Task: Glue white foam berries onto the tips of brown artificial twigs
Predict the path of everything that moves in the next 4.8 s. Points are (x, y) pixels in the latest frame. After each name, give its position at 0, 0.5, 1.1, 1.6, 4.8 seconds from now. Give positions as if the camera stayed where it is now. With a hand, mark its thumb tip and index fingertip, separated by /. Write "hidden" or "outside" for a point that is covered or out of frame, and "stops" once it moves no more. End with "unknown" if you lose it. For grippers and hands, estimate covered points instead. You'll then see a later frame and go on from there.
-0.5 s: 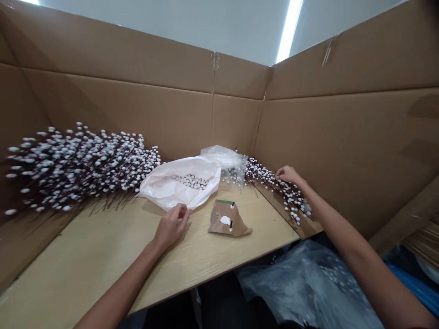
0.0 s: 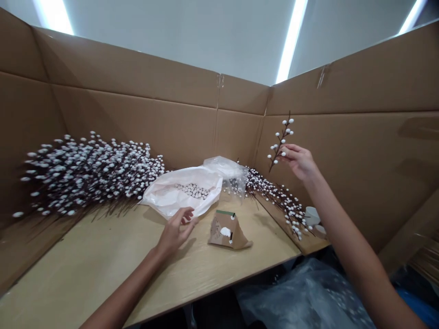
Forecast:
brown twig with a few white berries: (281, 143) (215, 178) (201, 188) stops
left hand: (195, 220)/(194, 212) (212, 222)/(215, 222) (206, 224)/(206, 231) (206, 224)/(206, 228) (204, 224)/(202, 230)
right hand: (282, 151)/(282, 148) (219, 179)/(218, 177) (221, 188)/(220, 185) (222, 189)/(224, 190) (232, 204)/(230, 209)

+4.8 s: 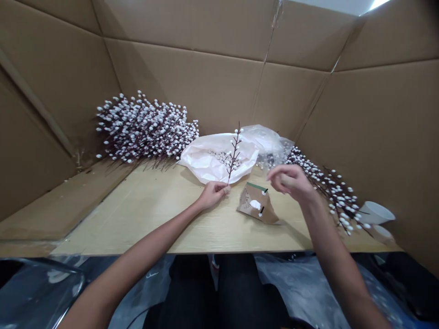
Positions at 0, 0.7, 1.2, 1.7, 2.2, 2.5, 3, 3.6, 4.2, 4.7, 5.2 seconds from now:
right hand: (271, 174)/(265, 180) (269, 168)/(270, 171) (269, 172)/(267, 172) (264, 174)/(260, 174) stops

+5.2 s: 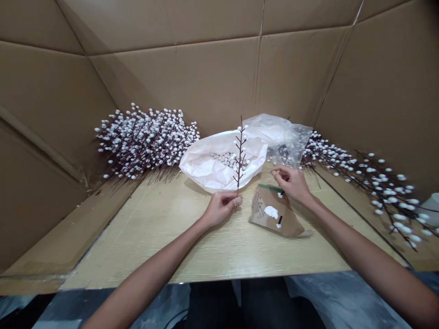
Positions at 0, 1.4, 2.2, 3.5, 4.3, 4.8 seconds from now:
brown twig with a few white berries: (240, 155) (241, 156) (240, 156) (248, 159) stops
small black glue applicator stick: (280, 220) (280, 220) (280, 220) (285, 217) (295, 208) (283, 211)
left hand: (243, 199)/(242, 208) (244, 201)/(243, 208) (243, 200)/(240, 209) (249, 206)/(248, 213) stops
right hand: (274, 173)/(271, 176) (274, 175)/(271, 176) (277, 174)/(274, 175) (288, 218)/(288, 218) (300, 212)/(299, 211) (291, 213)/(287, 215)

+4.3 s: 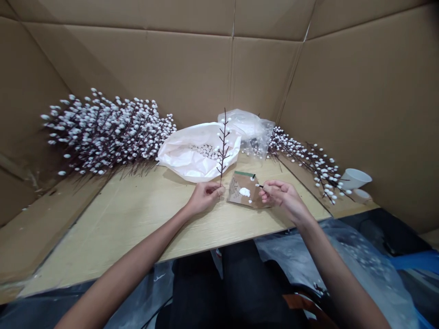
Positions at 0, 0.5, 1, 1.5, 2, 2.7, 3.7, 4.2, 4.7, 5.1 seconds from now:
brown twig with a few white berries: (224, 147) (225, 149) (226, 148) (226, 148) (226, 148) (217, 148) (212, 149) stops
small black glue applicator stick: (261, 186) (253, 192) (252, 193) (252, 194) (253, 195) (251, 161) (230, 154) (232, 153) (225, 160) (222, 163)
right hand: (264, 188)/(264, 188) (258, 192)/(256, 195) (258, 193)/(256, 196) (258, 193)/(256, 198) (258, 194)/(256, 198) (251, 168)/(254, 166) (233, 154)/(231, 153) (235, 152)/(235, 152) (227, 158)/(227, 159) (224, 161)/(225, 163)

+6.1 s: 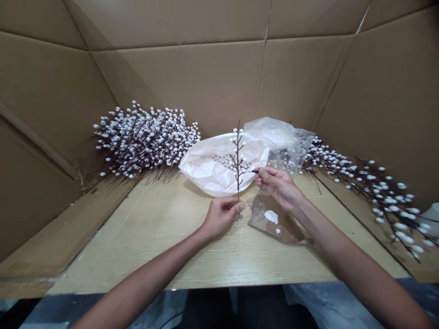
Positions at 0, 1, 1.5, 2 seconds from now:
brown twig with a few white berries: (238, 160) (239, 160) (240, 159) (248, 162)
small black glue applicator stick: (254, 171) (251, 176) (269, 160) (268, 158)
left hand: (247, 205)/(246, 209) (249, 205)/(247, 209) (247, 206)/(245, 214) (247, 210)/(247, 218)
right hand: (260, 173)/(256, 171) (254, 176)/(254, 177) (274, 162)/(273, 161) (272, 160)/(271, 160)

